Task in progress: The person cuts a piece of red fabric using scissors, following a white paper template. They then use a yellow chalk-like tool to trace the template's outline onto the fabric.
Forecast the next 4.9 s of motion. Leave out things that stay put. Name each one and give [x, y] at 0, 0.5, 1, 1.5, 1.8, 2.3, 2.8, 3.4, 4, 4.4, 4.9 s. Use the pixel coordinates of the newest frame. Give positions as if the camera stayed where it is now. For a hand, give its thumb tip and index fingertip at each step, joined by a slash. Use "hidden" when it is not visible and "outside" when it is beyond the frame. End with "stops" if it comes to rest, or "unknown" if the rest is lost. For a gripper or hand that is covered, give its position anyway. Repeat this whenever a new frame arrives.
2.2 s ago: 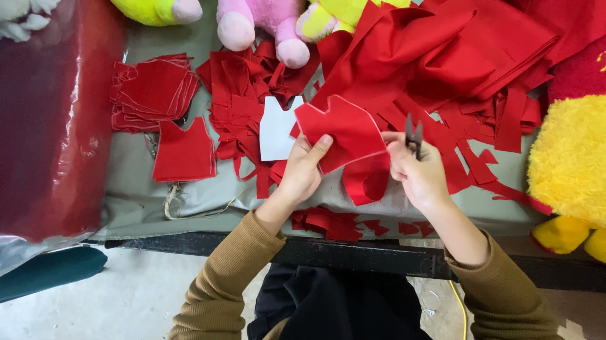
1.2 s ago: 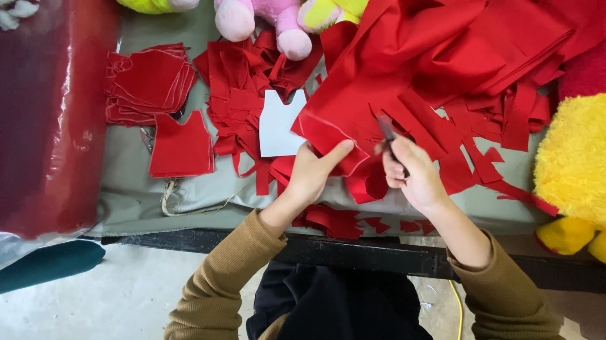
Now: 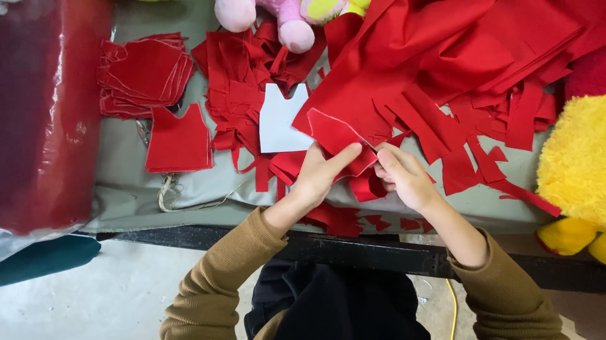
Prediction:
vest-shaped red fabric cutout: [341, 142] [339, 142] [341, 143] [342, 143] [342, 142] [342, 142] [343, 142] [352, 141] [354, 137] [243, 133] [169, 127]
black thread snips: [376, 151] [373, 151] [374, 151] [375, 151] [375, 151] [375, 150] [383, 140] [401, 144] [407, 140] [407, 136] [401, 133]
left hand: [364, 145]/[353, 134] [362, 146]/[346, 133] [363, 148]/[346, 134] [364, 148]/[348, 136] [363, 148]/[349, 138] [363, 148]/[350, 138] [364, 148]/[350, 137] [365, 146]/[355, 140] [345, 128]/[341, 130] [254, 118]/[230, 113] [162, 117]/[130, 102]
right hand: [380, 150]/[374, 165] [379, 152]/[372, 167] [381, 151]/[375, 167] [380, 151]/[378, 167] [380, 151]/[378, 167] [379, 150]/[377, 168] [391, 142]/[389, 159] [380, 155]/[382, 152] [387, 150]/[389, 148] [391, 146]/[386, 148] [388, 148]/[382, 149]

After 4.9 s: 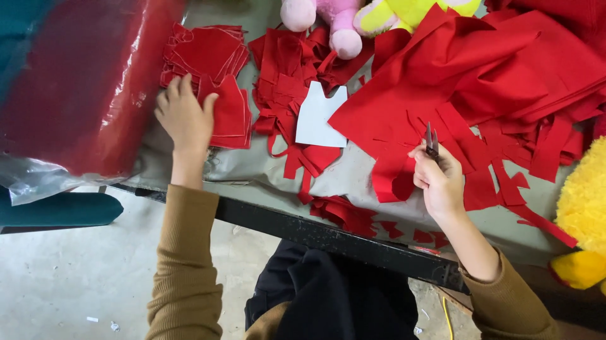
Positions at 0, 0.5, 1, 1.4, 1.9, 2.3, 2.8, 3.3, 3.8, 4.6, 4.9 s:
black thread snips: [432, 143] [444, 141] [490, 125] [432, 137] [466, 125] [463, 134] [504, 81] [438, 100] [487, 98] [462, 98] [520, 78]
large red fabric sheet: [419, 92] [419, 92] [419, 92] [437, 90] [428, 97] [413, 110] [418, 104] [400, 104] [413, 105] stops
left hand: [213, 96]/[189, 78] [244, 113]/[201, 85] [346, 129]/[348, 99] [392, 101]/[386, 95] [406, 104]/[415, 79] [378, 104]/[381, 97] [418, 125]/[405, 112] [369, 72]/[362, 57] [382, 79]/[361, 45] [403, 158]/[407, 126] [388, 75]/[384, 59]
right hand: [416, 155]/[411, 156] [428, 149]/[422, 149] [480, 130]/[482, 131] [419, 153]/[438, 145] [425, 140]/[460, 127] [438, 159]/[455, 147] [447, 93]/[472, 93] [405, 126]/[431, 111] [473, 104]/[490, 102] [451, 85]/[463, 108] [481, 72]/[499, 90]

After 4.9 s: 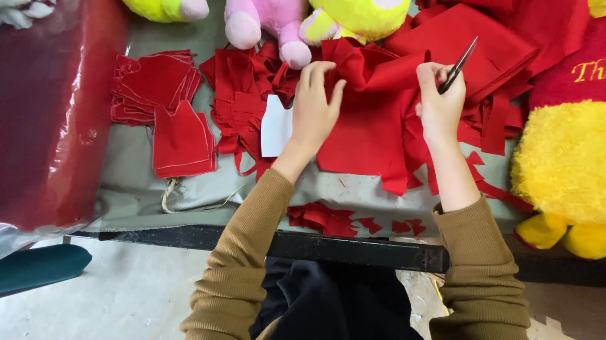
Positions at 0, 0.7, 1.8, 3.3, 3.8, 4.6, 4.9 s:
black thread snips: [456, 68] [475, 74] [428, 101] [393, 118] [386, 122] [379, 122] [378, 123]
white paper template: [278, 127] [278, 127] [278, 127] [358, 134] [359, 138] stops
left hand: [339, 80]/[333, 67] [324, 63]/[327, 50] [295, 86]/[287, 75] [345, 158]/[347, 117] [344, 160]/[344, 130] stops
right hand: [423, 67]/[441, 81] [437, 74]/[448, 81] [401, 113]/[404, 110] [369, 141]/[379, 114] [371, 145]/[371, 120] stops

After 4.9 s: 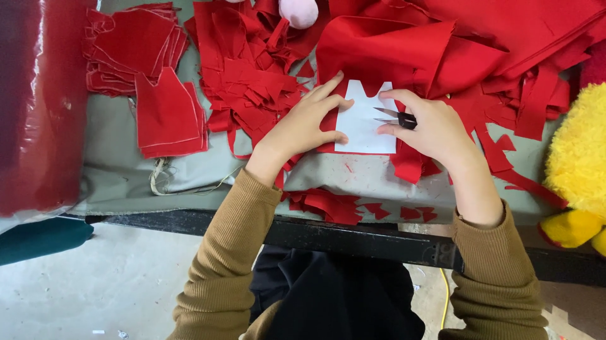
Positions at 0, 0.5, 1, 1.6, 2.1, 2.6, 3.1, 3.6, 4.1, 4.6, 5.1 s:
black thread snips: [399, 118] [398, 117] [399, 118] [468, 79] [504, 88] [509, 117] [503, 139] stops
yellow tailor's chalk: hidden hidden hidden hidden hidden hidden [448, 94] [527, 68] [392, 136] [390, 149] [384, 150]
left hand: [347, 142]/[349, 109] [347, 142]/[359, 115] [346, 141]/[359, 115] [346, 140]/[356, 119] [364, 144]/[366, 108] [362, 144]/[367, 109] [364, 142]/[363, 114] [361, 139]/[363, 113] [358, 134]/[360, 116] stops
right hand: [382, 128]/[382, 95] [380, 126]/[382, 93] [379, 128]/[382, 95] [459, 89]/[471, 76] [490, 97]/[519, 88] [514, 115]/[521, 101] [443, 105]/[453, 94] [531, 72]/[539, 76] [399, 136]/[398, 124] [390, 151]/[386, 148] [388, 153]/[389, 149]

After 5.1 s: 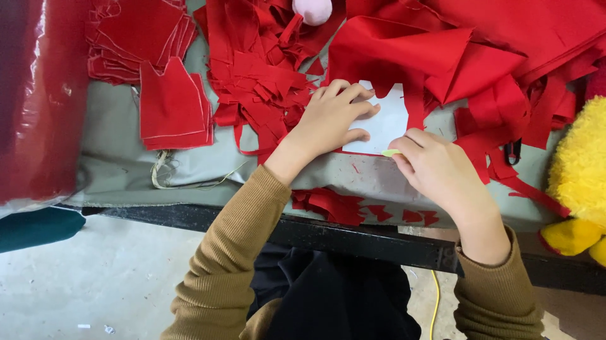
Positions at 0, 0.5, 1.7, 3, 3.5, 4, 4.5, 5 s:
yellow tailor's chalk: [392, 152] [387, 153] [345, 146] [417, 146] [412, 147] [414, 134] [417, 107] [412, 134]
left hand: [367, 136]/[369, 118] [368, 136]/[367, 119] [363, 131]/[362, 118] [373, 141]/[384, 122] [391, 145]/[392, 119] stops
right hand: [397, 155]/[397, 151] [391, 152]/[394, 154] [344, 150]/[348, 147] [417, 147]/[421, 133] [406, 150]/[413, 139] [410, 137]/[419, 129] [412, 112]/[419, 100] [406, 139]/[413, 130]

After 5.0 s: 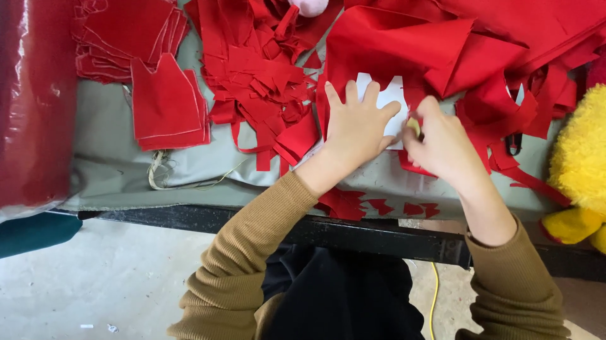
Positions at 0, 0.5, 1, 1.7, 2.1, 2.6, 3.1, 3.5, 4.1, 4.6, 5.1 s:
large red fabric sheet: [390, 61] [390, 61] [390, 61] [390, 61] [390, 61] [396, 58] [397, 62] [397, 62] [397, 62] [390, 56] [394, 49]
yellow tailor's chalk: [414, 127] [411, 140] [418, 120] [437, 107] [423, 91] [439, 72] [423, 99] [417, 99] [414, 82] [423, 70] hidden
right hand: [408, 133]/[414, 123] [405, 144]/[414, 134] [412, 122]/[423, 106] [437, 104]/[429, 98] [426, 87]/[435, 88] [446, 71]/[456, 68] [421, 97]/[433, 94] [416, 103]/[426, 109] [406, 80]/[417, 90] [430, 64]/[421, 82] outside/[455, 3]

